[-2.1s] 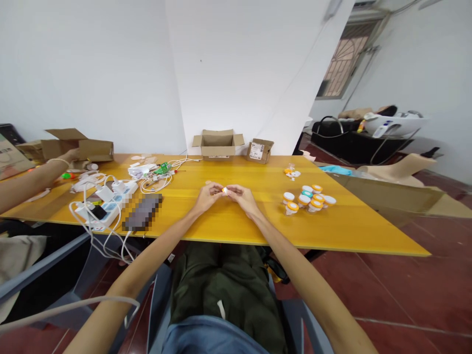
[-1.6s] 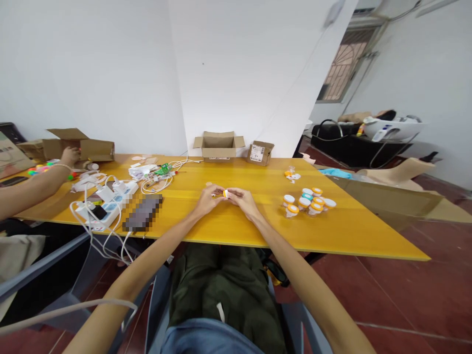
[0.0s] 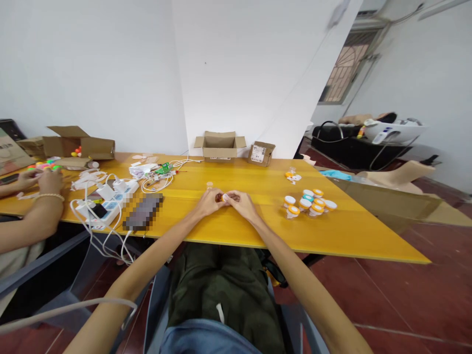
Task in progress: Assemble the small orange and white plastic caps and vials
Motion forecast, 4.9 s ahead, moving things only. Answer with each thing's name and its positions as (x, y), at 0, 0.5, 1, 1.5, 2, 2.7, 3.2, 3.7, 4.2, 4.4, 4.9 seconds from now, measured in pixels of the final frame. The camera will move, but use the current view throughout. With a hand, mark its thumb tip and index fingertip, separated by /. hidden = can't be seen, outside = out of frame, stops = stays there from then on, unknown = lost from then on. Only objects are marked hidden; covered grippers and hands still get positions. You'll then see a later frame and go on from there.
small white plastic insert: hidden hidden (213, 193) (216, 191) (225, 192) (232, 187) (231, 190) (226, 195) stops
left hand: (231, 202)/(224, 201) (230, 204)/(223, 201) (211, 197)/(216, 194) (215, 191)/(218, 194) (226, 191)/(224, 194) (226, 205)/(225, 195) (225, 205)/(226, 195) (227, 206)/(226, 196) (228, 206)/(226, 197) stops
right hand: (220, 197)/(222, 199) (222, 199)/(220, 200) (221, 201)/(218, 200) (221, 198)/(218, 197) (222, 196)/(218, 192) (228, 188)/(228, 189) (227, 192)/(228, 189) (223, 196)/(223, 196) stops

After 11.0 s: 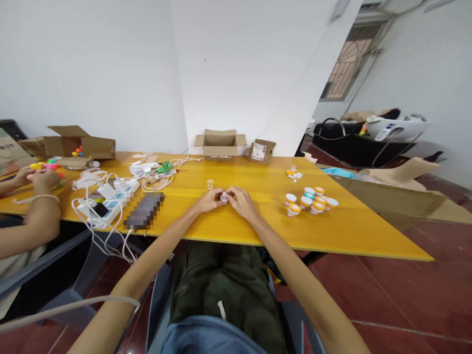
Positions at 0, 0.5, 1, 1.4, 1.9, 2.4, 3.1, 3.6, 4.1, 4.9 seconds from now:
left hand: (229, 203)/(223, 201) (229, 204)/(226, 200) (227, 196)/(226, 189) (228, 197)/(226, 189) (229, 199)/(226, 190) (228, 197)/(226, 188) (229, 196)/(223, 189) (227, 195)/(223, 190) (228, 195)/(225, 192) (225, 195)/(227, 192)

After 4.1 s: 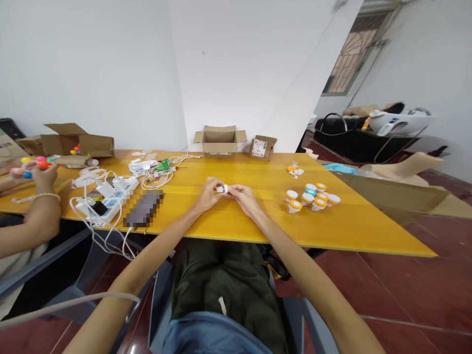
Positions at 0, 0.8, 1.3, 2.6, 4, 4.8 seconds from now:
small clear plastic vial: hidden hidden hidden (211, 178) (223, 187) (225, 186)
right hand: (225, 188)/(227, 190) (224, 188)/(227, 191) (225, 188)/(227, 193) (204, 184)/(206, 181) (220, 187)/(215, 186) (224, 189)/(223, 185)

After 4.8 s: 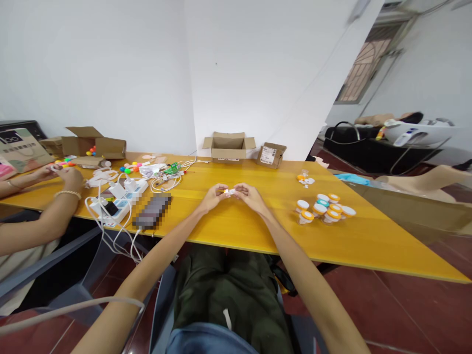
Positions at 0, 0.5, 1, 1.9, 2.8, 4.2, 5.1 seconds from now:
left hand: (231, 195)/(228, 190) (229, 189)/(226, 190) (229, 190)/(227, 189) (229, 186)/(227, 193) (230, 186)/(226, 195) (230, 185)/(226, 195) (232, 191)/(230, 191)

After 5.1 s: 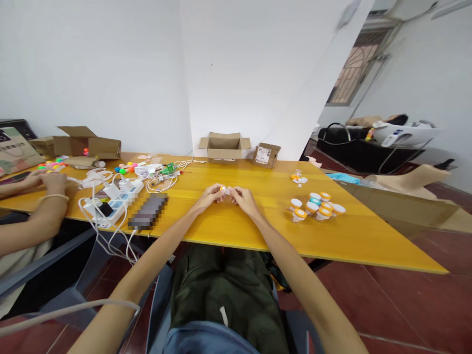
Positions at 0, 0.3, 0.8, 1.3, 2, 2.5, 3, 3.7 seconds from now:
orange and white plastic cap: (223, 190) (224, 191) (224, 191) (223, 190) (223, 191) (237, 203) (277, 210) (289, 209)
right hand: (226, 188)/(227, 197) (227, 186)/(229, 197) (225, 187)/(228, 196) (226, 188)/(228, 193) (220, 199)/(221, 190) (234, 209)/(230, 199) (273, 213)/(272, 206) (287, 212)/(284, 202)

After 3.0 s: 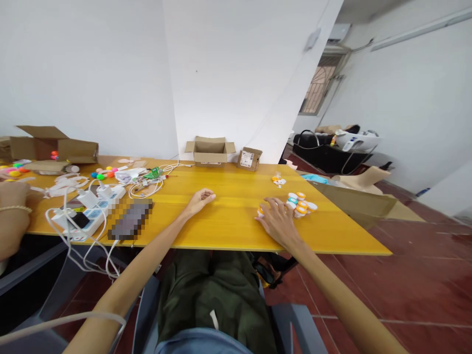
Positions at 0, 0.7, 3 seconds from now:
orange and white plastic cap: (261, 211) (272, 209) hidden
left hand: (216, 197)/(213, 197) (216, 198)/(213, 198) (231, 223)/(230, 219)
right hand: (258, 215)/(257, 208) (270, 212)/(267, 203) unknown

